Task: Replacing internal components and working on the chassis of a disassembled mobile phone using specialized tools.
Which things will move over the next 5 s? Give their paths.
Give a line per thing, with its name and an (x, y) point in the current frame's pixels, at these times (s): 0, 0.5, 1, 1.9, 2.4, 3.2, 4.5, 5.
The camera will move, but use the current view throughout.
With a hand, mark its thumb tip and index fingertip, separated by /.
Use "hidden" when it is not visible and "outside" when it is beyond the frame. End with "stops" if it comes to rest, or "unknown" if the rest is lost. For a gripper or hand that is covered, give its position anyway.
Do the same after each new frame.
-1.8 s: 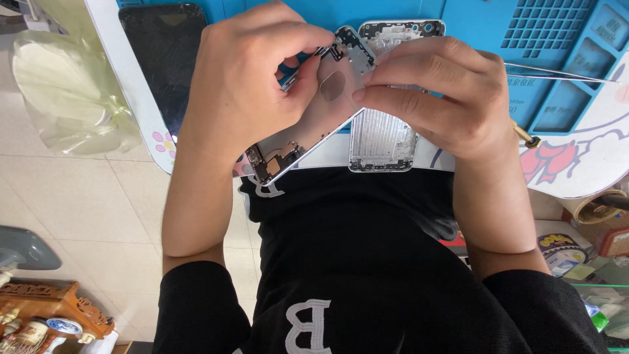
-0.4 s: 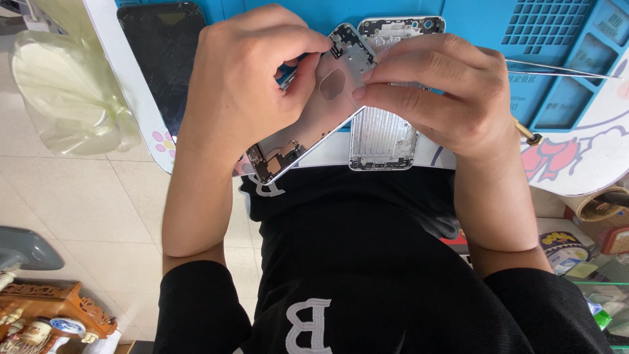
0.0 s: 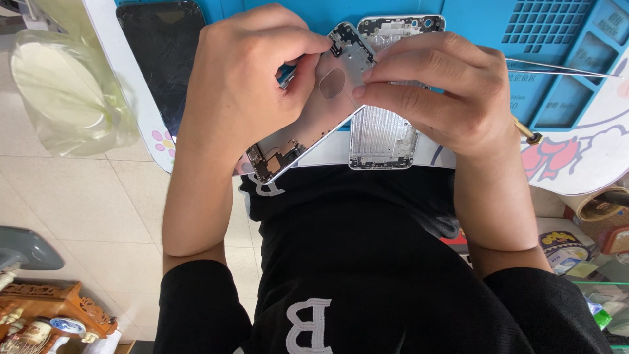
brass precision screwdriver: (522, 129) (522, 129) (522, 129) (522, 129) (573, 131) (600, 127) (585, 107) (581, 108)
left hand: (314, 55)/(319, 48) (310, 55)/(323, 45) (310, 60)/(322, 50) (310, 50)/(326, 47) (316, 51)/(329, 45) (322, 51)/(335, 43) (318, 49)/(330, 47) (317, 50)/(329, 48)
right hand: (372, 100)/(364, 90) (360, 99)/(362, 87) (372, 89)/(378, 80) (507, 126)/(522, 110) (529, 107)/(543, 113) (528, 108)/(544, 88) (521, 80)/(511, 82) (514, 80)/(510, 80)

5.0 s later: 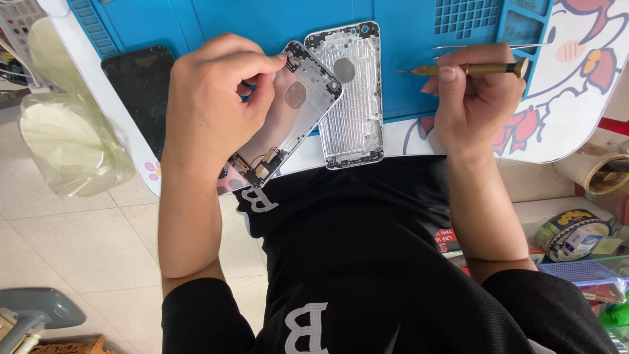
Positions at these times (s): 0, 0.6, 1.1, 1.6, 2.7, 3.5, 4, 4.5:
brass precision screwdriver: (468, 69) (496, 90) (497, 107) (481, 136) (493, 115) (501, 109) (509, 111) (494, 120)
right hand: (451, 61)/(450, 62) (484, 76)/(493, 83) (475, 90)/(490, 91) (448, 105)/(444, 103) (492, 97)/(471, 94) (455, 97)/(456, 96) (451, 97)/(455, 95) (444, 104)/(447, 100)

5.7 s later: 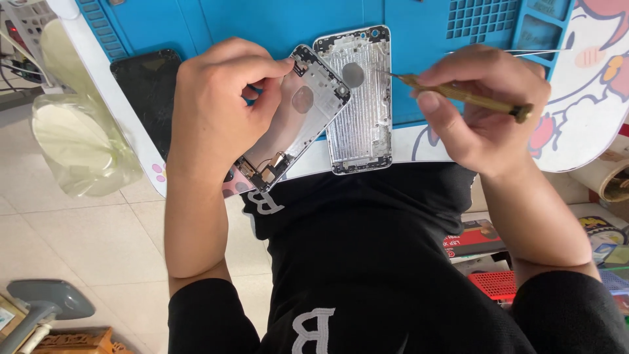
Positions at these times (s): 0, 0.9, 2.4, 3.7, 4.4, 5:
brass precision screwdriver: (459, 94) (356, 89) (349, 96) (326, 94) (332, 104) (323, 94)
left hand: (278, 74)/(286, 68) (277, 78)/(285, 64) (279, 80)/(287, 63) (271, 85)/(278, 74) (273, 87)/(280, 82) (273, 87)/(280, 83)
right hand: (432, 88)/(448, 78) (347, 81)/(340, 80) (348, 87)/(332, 83) (330, 107)/(335, 96) (346, 112)/(344, 97) (339, 113)/(337, 101)

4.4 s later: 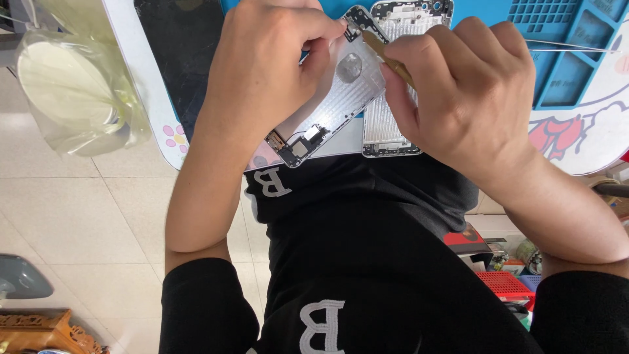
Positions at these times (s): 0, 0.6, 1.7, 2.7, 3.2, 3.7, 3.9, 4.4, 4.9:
silver phone chassis with internal components: (327, 88) (327, 88) (328, 88) (325, 95) (323, 98) (329, 101) stops
brass precision screwdriver: (393, 64) (382, 52) (401, 65) (460, 28) (444, 58) (443, 82) (444, 87) (443, 84) (443, 81)
left hand: (323, 38)/(334, 33) (323, 39)/(334, 33) (320, 37)/(338, 28) (322, 43)/(326, 36) (323, 49)/(328, 36) (377, 114)/(376, 88) (374, 111)/(370, 95) (371, 104)/(361, 91) (373, 104)/(362, 89)
right hand: (404, 76)/(411, 56) (394, 78)/(399, 61) (402, 75)/(413, 66) (456, 30)/(469, 10) (441, 56)/(458, 44) (438, 82)/(450, 70) (438, 82)/(451, 70) (436, 79)/(448, 67) (434, 76)/(448, 65)

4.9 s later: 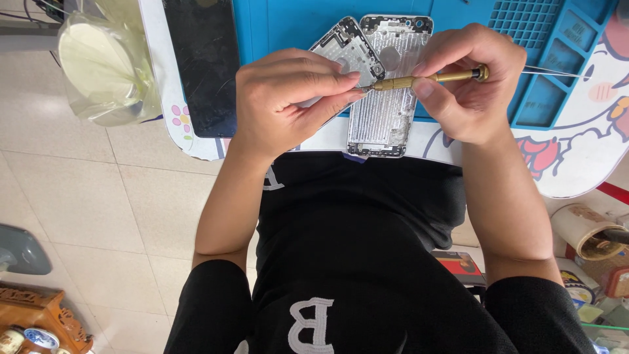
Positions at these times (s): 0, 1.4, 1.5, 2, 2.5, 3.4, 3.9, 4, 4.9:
silver phone chassis with internal components: (322, 84) (324, 88) (324, 88) (325, 85) (327, 83) (327, 120) stops
brass precision screwdriver: (424, 80) (427, 56) (427, 55) (419, 51) (433, 29) (401, 20) (383, 23) (381, 24) (375, 25)
left hand: (362, 94)/(352, 78) (320, 46)/(323, 39) (321, 46)/(323, 40) (319, 46)/(319, 42) (318, 40)/(323, 32) (350, 89)/(361, 82) stops
right hand: (419, 78)/(431, 69) (428, 51)/(441, 49) (428, 52)/(439, 45) (420, 48)/(430, 48) (436, 33)/(423, 35) (396, 73)/(397, 48) (387, 84)/(376, 50) (387, 83)/(373, 48) (381, 84)/(369, 52)

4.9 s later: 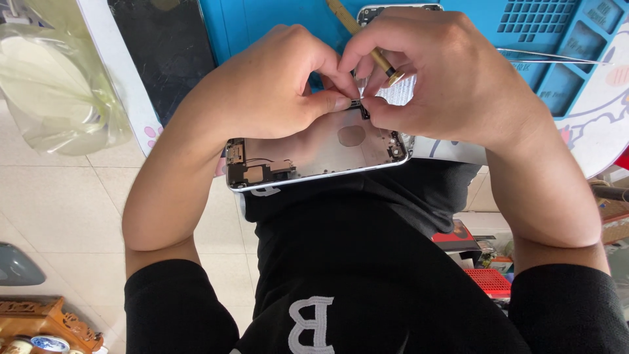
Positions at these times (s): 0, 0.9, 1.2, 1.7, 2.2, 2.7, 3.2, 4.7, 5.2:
brass precision screwdriver: (361, 37) (434, 56) (452, 72) (413, 79) (401, 83) (470, 102) (444, 126) (412, 141) (411, 144)
left hand: (340, 107)/(351, 97) (331, 106)/(355, 98) (330, 105)/(355, 100) (330, 103)/(329, 81) stops
right hand: (371, 103)/(355, 71) (436, 80)/(428, 75) (465, 90)/(438, 71) (405, 123)/(406, 103) (398, 132)/(393, 106) (491, 151)/(451, 107) (471, 167)/(433, 128) (422, 189)/(402, 142) (416, 189)/(400, 146)

